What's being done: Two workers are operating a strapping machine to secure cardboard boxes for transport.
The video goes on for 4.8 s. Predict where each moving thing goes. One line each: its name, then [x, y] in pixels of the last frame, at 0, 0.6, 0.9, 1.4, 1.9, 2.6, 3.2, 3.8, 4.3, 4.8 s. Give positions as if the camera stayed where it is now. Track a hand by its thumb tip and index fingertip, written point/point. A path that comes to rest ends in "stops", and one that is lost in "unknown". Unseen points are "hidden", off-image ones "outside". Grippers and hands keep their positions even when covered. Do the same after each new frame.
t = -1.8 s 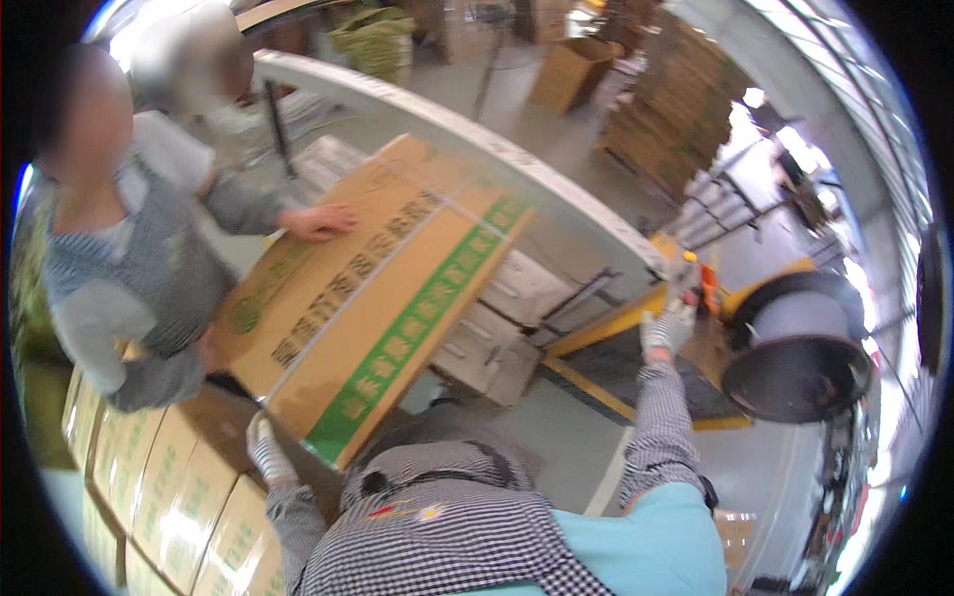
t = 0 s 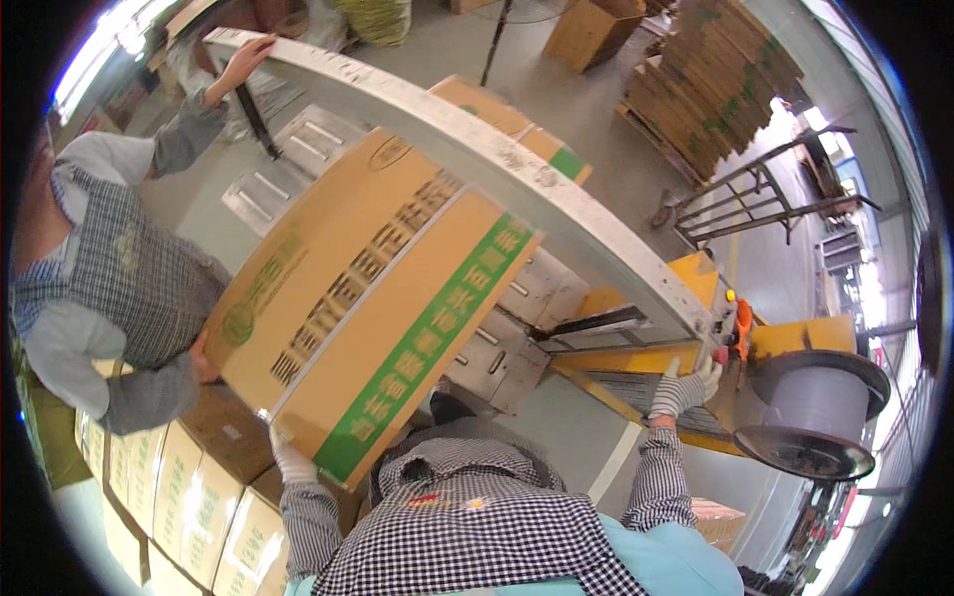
long cardboard box with green stripe: [391, 283] [449, 222] [435, 219] [435, 219] [463, 176] [478, 167] [463, 178] [441, 191] [364, 220] [342, 270]
left hand: [274, 428]/[286, 408] [329, 335]/[343, 329] [323, 400]/[339, 391] [320, 400]/[333, 388] [482, 277]/[482, 261] [492, 251]/[476, 241] [474, 259]/[465, 253] [465, 254]/[450, 255] [271, 278]/[267, 274] [368, 460]/[373, 458]
right hand: [681, 363]/[712, 355] [674, 366]/[706, 356] [679, 362]/[708, 356] [676, 362]/[702, 357] [673, 366]/[709, 366] [658, 360]/[689, 368] [621, 378]/[655, 374] [562, 388]/[572, 376] [547, 408]/[543, 410] [561, 234]/[549, 231]

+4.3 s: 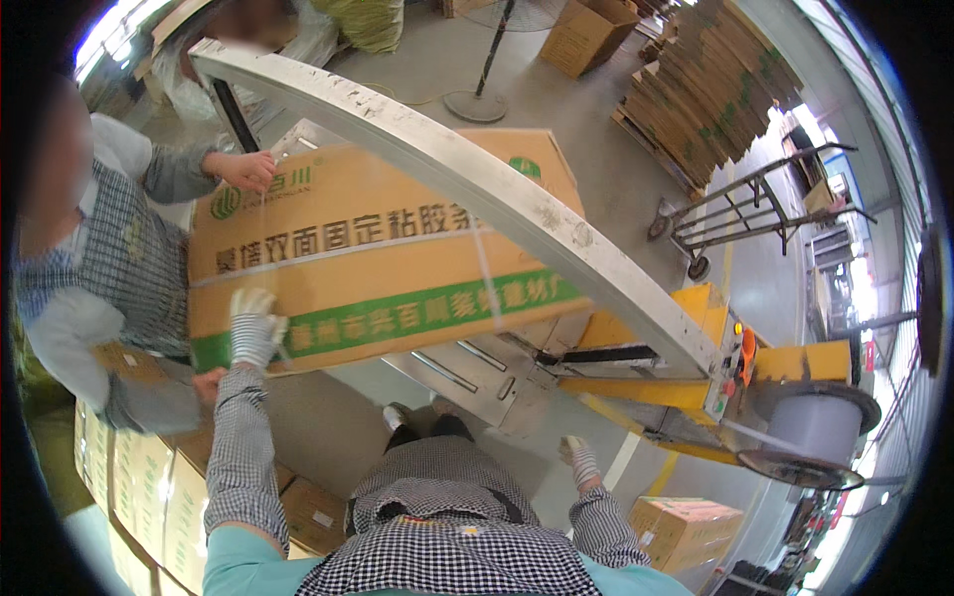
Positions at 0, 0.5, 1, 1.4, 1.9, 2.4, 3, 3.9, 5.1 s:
long cardboard box with green stripe: [380, 253] [357, 306] [345, 352] [365, 411] [474, 556] [541, 574] [651, 556] [703, 555] [644, 494]
left hand: [286, 324]/[281, 319] [394, 493]/[398, 490] [387, 512]/[405, 494] [365, 558]/[374, 541] unknown
right hand: [568, 435]/[563, 436] [584, 265]/[570, 260] [517, 316]/[493, 317] [553, 404]/[518, 400] [630, 533]/[604, 526] [660, 563]/[641, 556] [755, 565]/[741, 564] [701, 585]/[703, 582] [706, 455]/[704, 450]

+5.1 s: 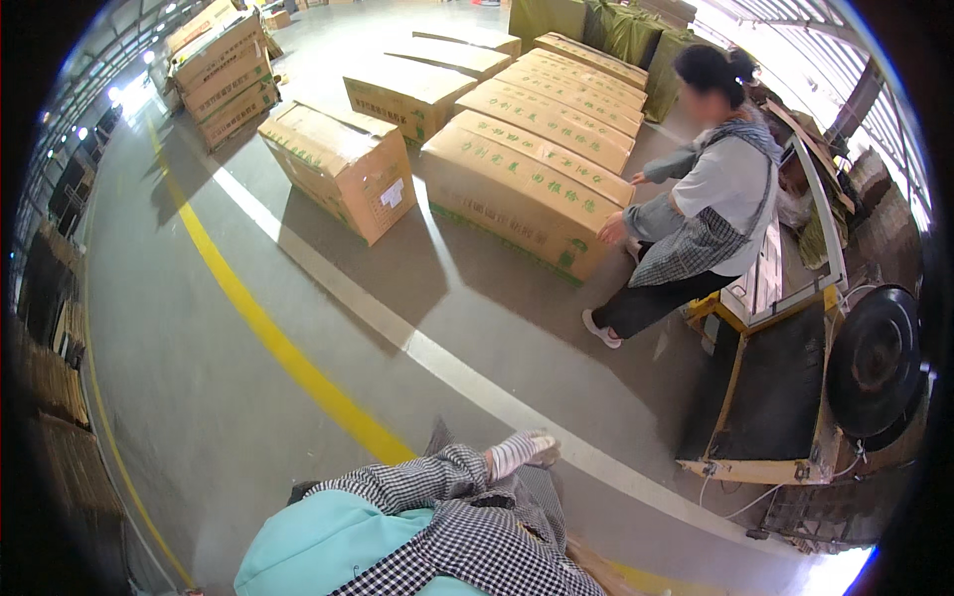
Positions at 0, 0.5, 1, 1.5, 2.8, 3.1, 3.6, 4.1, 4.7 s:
long cardboard box with green stripe: [519, 197] [519, 197] [519, 197] [519, 197] [650, 249] [637, 250] [654, 205] [727, 204] [742, 215]
left hand: [551, 441]/[557, 445] [603, 342]/[606, 347] [526, 265]/[529, 271] [540, 225]/[534, 232] [614, 221]/[616, 235] [586, 217]/[588, 230] [626, 164]/[623, 177] [725, 187]/[715, 181] [698, 188]/[693, 192]
right hand: [673, 592]/outside [645, 443]/[648, 447] [620, 330]/[617, 339] [618, 285]/[610, 303] [701, 279]/[692, 280] [700, 281]/[691, 283] [717, 261]/[708, 264] [761, 248]/[765, 250] [808, 267]/[818, 271]

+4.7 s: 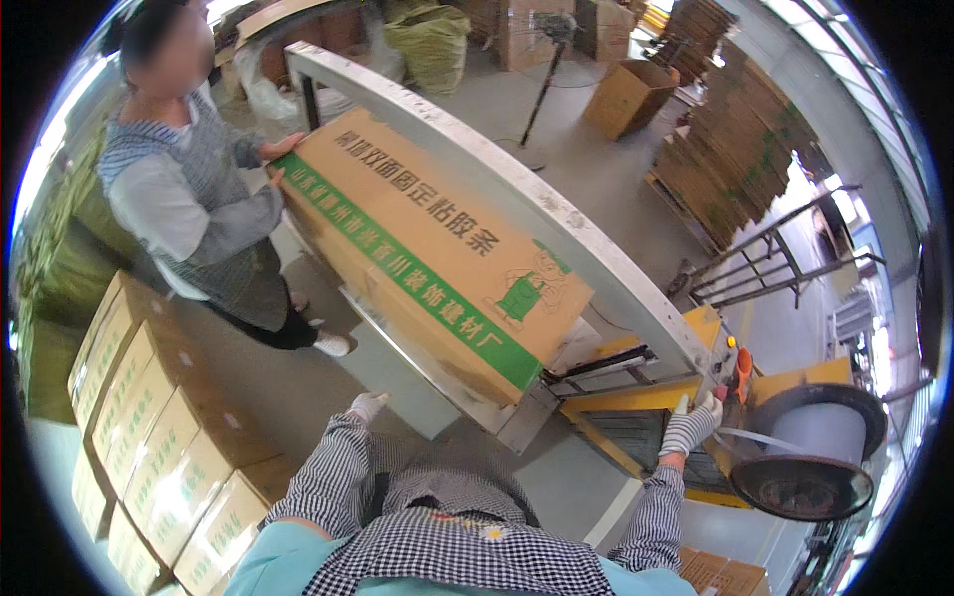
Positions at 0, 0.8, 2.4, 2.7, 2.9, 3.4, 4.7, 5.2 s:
long cardboard box with green stripe: [432, 253] [432, 253] [453, 264] [456, 272] [431, 263] [402, 267] [390, 330] [402, 329]
left hand: [388, 395]/[386, 396] [404, 411]/[400, 407] [351, 159]/[349, 152] [339, 182]/[339, 177] [323, 205]/[316, 200] [274, 301]/[263, 301] [282, 453]/[278, 442] [273, 459]/[268, 452]
right hand: [690, 399]/[712, 393] [687, 396]/[713, 396] [496, 385]/[489, 403] [509, 384]/[500, 393] [519, 385]/[510, 397] [546, 306]/[543, 297] [692, 385]/[714, 384] [678, 385]/[711, 383]

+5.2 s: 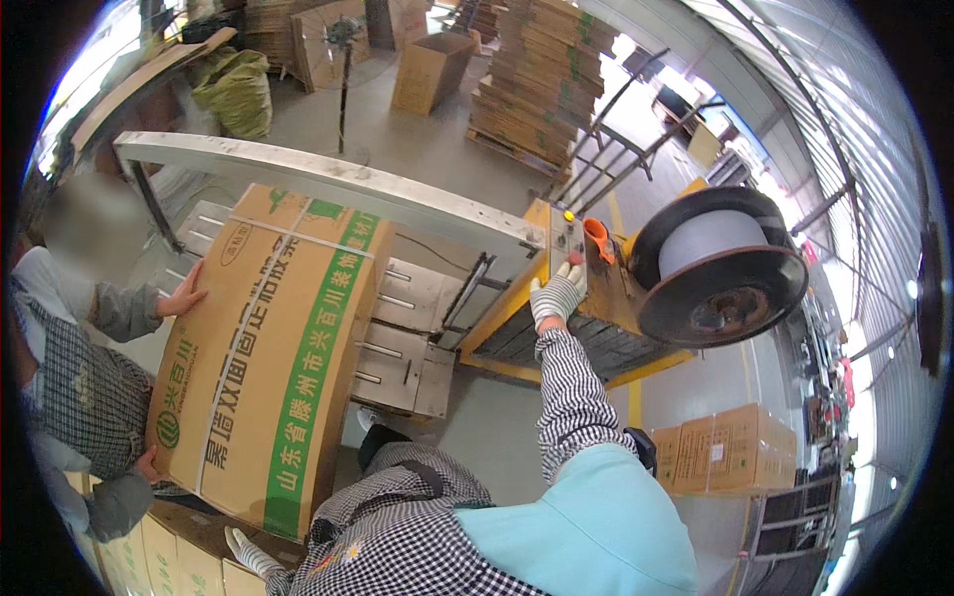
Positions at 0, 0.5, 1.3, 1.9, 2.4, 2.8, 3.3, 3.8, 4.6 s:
long cardboard box with green stripe: [276, 350] [266, 362] [299, 343] [302, 287] [318, 243] [318, 243] [318, 243] [329, 204] [336, 213]
left hand: [230, 524]/[225, 521] [235, 554]/[224, 547] [213, 526]/[221, 530] [248, 481]/[251, 459] [238, 382]/[255, 369] [267, 472]/[281, 463] [265, 401]/[272, 397] [347, 275]/[351, 252] [348, 278]/[341, 272]
right hand: [538, 279]/[570, 262] [514, 275]/[536, 254] [547, 285]/[571, 272] [544, 280]/[568, 267] [544, 286]/[565, 267] [544, 282]/[566, 268] [540, 290]/[567, 269] [532, 291]/[559, 284] [516, 323]/[546, 307]

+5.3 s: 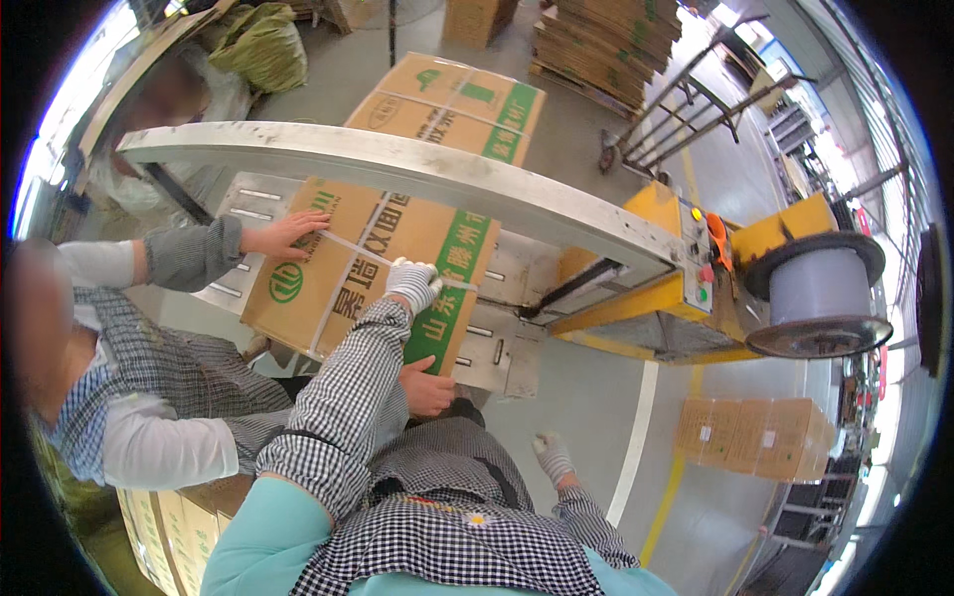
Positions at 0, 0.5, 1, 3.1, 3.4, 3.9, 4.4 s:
long cardboard box with green stripe: [400, 216] [356, 257] [331, 347] [814, 498] [852, 451] [830, 417] [832, 403]
left hand: [440, 281]/[430, 280] [297, 334]/[286, 347] [400, 494]/[423, 491] [766, 577]/[773, 560] [838, 523]/[838, 514] [826, 488]/[822, 479] [709, 582]/[704, 577]
right hand: [531, 441]/[537, 433] [553, 424]/[557, 420] [528, 301]/[518, 313] [861, 512]/[865, 500] [848, 537]/[852, 528] [823, 485]/[822, 477] [763, 493]/[756, 493]

